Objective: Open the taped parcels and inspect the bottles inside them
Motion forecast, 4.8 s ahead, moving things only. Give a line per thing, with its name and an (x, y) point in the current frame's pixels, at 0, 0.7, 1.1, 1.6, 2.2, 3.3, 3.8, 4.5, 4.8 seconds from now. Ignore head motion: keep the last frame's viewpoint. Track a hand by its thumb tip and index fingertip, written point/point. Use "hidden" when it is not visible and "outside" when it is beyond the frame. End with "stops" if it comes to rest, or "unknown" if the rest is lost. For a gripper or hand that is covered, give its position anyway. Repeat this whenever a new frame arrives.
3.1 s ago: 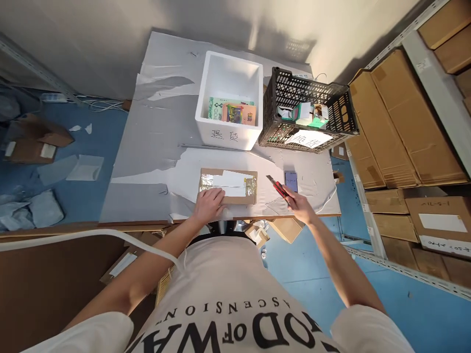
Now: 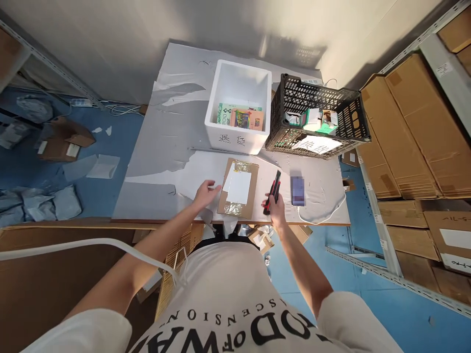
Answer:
brown cardboard parcel: (238, 188) (241, 187) (233, 186) (234, 186) (233, 187) (234, 187) (232, 188) (231, 183) (230, 182)
red and black utility knife: (273, 192) (270, 207) (266, 176) (273, 200) (273, 194) (274, 199) (272, 206) (266, 222) (266, 222)
left hand: (221, 186)/(216, 182) (224, 163)/(223, 163) (209, 193)/(205, 192) (234, 204)/(231, 176) (236, 206)/(232, 176) (235, 207)/(233, 187) (231, 218)/(231, 197) (223, 215)/(226, 194) (210, 206)/(214, 177)
right hand: (271, 194)/(270, 194) (271, 207)/(268, 204) (267, 174)/(266, 175) (270, 203)/(273, 191) (274, 205)/(271, 190) (274, 208)/(278, 200) (247, 190)/(250, 175) (246, 164)/(244, 155) (239, 203)/(237, 186)

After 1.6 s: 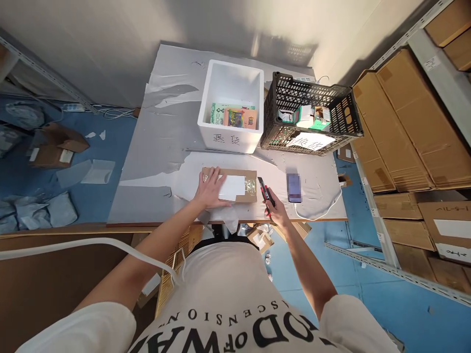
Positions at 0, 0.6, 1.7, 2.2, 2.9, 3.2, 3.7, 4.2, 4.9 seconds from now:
red and black utility knife: (266, 197) (267, 191) (270, 197) (266, 203) (259, 217) stops
left hand: (230, 204)/(226, 176) (232, 205)/(227, 176) (231, 206)/(228, 186) (228, 217)/(227, 196) (219, 215)/(221, 193) (206, 206)/(209, 177) (203, 200)/(209, 177) (234, 193)/(229, 194) (218, 208)/(205, 174)
right hand: (266, 201)/(268, 189) (270, 203)/(266, 188) (271, 206)/(275, 197) (243, 189)/(245, 173) (240, 163)/(238, 154) (235, 202)/(232, 185) (238, 216)/(238, 209) (236, 191)/(236, 195) (244, 202)/(252, 180)

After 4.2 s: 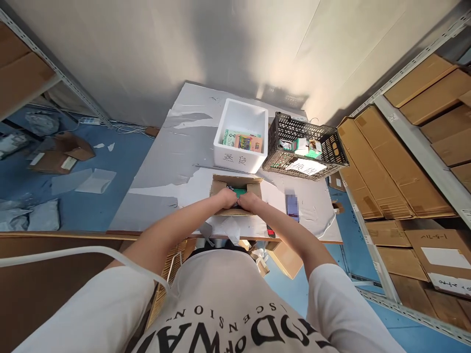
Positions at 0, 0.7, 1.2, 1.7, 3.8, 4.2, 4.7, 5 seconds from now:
brown cardboard parcel: (235, 194) (236, 201) (236, 201) (236, 201) (233, 203) (234, 198) (228, 181) (233, 170)
crumpled white packing paper: (233, 190) (233, 190) (238, 196) (239, 192) (160, 201) stops
green and white bottle carton: (239, 192) (239, 192) (239, 192) hidden (230, 195) (231, 192) (243, 176) (246, 201)
left hand: (239, 206)/(234, 206) (225, 219)/(216, 186) (226, 198)/(236, 195) (236, 201)/(238, 193) (233, 228)/(230, 218) (232, 223)/(231, 213) (226, 202)/(227, 195) (223, 189)/(227, 181)
right hand: (242, 204)/(241, 208) (248, 215)/(257, 194) (244, 199)/(238, 196) (244, 203)/(241, 199) (248, 204)/(245, 187) (236, 201)/(237, 190) (250, 189)/(249, 173) (251, 212)/(250, 196)

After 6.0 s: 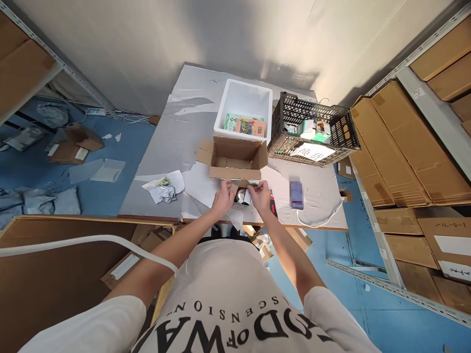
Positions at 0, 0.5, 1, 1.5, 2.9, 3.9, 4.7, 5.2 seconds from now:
white bottle with steel lid: (241, 196) (241, 196) (239, 195) (239, 195) (249, 175) (263, 171) (256, 175) (256, 174)
left hand: (231, 192)/(233, 182) (236, 201)/(241, 187) (240, 205)/(243, 187) (240, 206)/(241, 187) (234, 195)/(250, 194) (248, 199)/(247, 187) (251, 203)/(239, 192) (237, 193)/(248, 189)
right hand: (249, 188)/(252, 188) (250, 199)/(249, 200) (237, 199)/(243, 192) (241, 200)/(243, 192) (263, 149)/(262, 142) (291, 150)/(280, 134) (276, 151)/(268, 143) (274, 150)/(272, 142)

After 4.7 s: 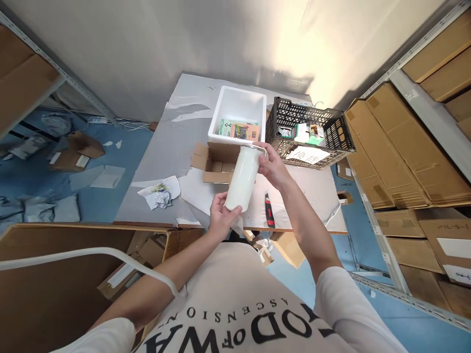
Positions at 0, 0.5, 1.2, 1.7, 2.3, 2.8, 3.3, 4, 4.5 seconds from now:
white bottle with steel lid: (244, 179) (244, 178) (245, 174) (246, 183) (242, 187) (237, 196) (234, 200) hidden hidden
left hand: (240, 207)/(229, 196) (226, 197)/(240, 194) (220, 194)/(231, 191) (237, 210)/(227, 183) (233, 211)/(227, 185) (234, 212)/(228, 186) (236, 211)/(228, 193) (233, 211)/(231, 195) (232, 214)/(230, 193)
right hand: (261, 155)/(256, 147) (260, 154)/(260, 146) (258, 153)/(259, 142) (259, 184)/(270, 174) (248, 195)/(257, 181) (240, 207)/(238, 186) (234, 213)/(231, 196) (233, 206)/(234, 191) (234, 216)/(234, 202)

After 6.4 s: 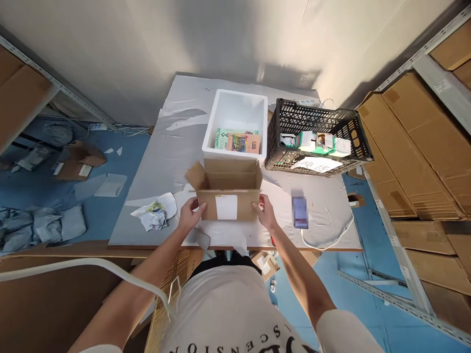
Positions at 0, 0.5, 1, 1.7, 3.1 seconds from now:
brown cardboard parcel: (228, 191) (231, 208) (230, 210) (226, 225) (226, 223)
right hand: (252, 204)/(254, 197) (259, 212)/(257, 210) (254, 234)/(255, 228) (256, 222)/(256, 225) (277, 231)/(257, 224)

